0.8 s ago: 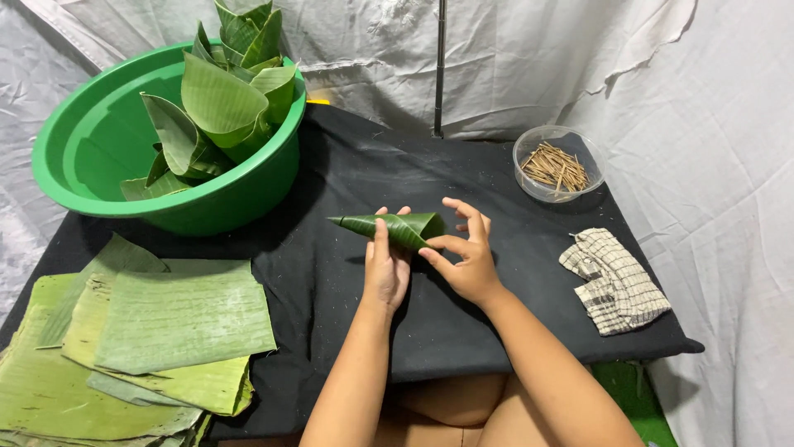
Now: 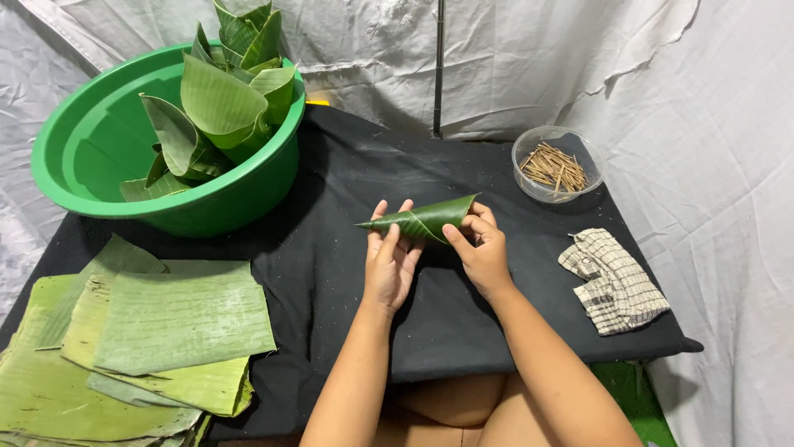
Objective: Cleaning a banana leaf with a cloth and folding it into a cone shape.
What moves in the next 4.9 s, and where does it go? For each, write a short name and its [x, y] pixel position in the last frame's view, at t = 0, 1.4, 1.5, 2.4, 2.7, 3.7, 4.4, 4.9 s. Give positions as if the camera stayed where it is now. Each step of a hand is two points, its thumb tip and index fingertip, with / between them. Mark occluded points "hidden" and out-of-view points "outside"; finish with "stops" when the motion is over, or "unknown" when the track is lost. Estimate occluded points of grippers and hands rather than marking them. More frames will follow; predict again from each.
rolled banana leaf cone: [426, 220] [430, 213] [436, 210] [431, 204] [409, 202] [378, 223] [369, 231] [368, 225]
left hand: [396, 226]/[384, 203] [385, 222]/[388, 209] [396, 222]/[397, 208] [429, 236]/[412, 213] [425, 230]/[394, 208] [414, 226]/[400, 216] [397, 219]/[383, 215] [380, 219]/[376, 214]
right hand: [446, 226]/[449, 230] [444, 226]/[451, 210] [447, 223]/[465, 198] [427, 247]/[449, 196] [430, 239]/[436, 211] [425, 249]/[426, 241] [424, 253]/[422, 237] [432, 239]/[429, 233]

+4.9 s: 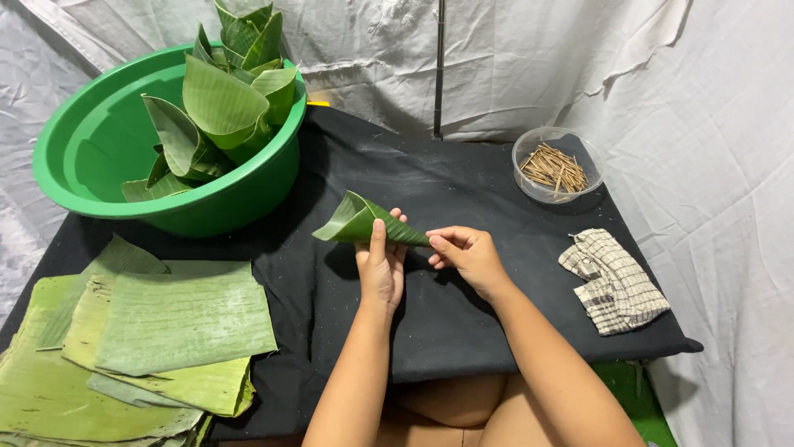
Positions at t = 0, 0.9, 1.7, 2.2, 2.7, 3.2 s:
left hand: [380, 219]/[376, 214] [405, 224]/[392, 218] [409, 226]/[394, 215] [395, 221]/[386, 210] [395, 222]/[384, 209] [391, 223]/[378, 214]
right hand: [432, 239]/[428, 233] [421, 253]/[422, 232] [421, 254]/[420, 234] [428, 241]/[421, 255] [423, 249]/[421, 237] [421, 256]/[419, 230]

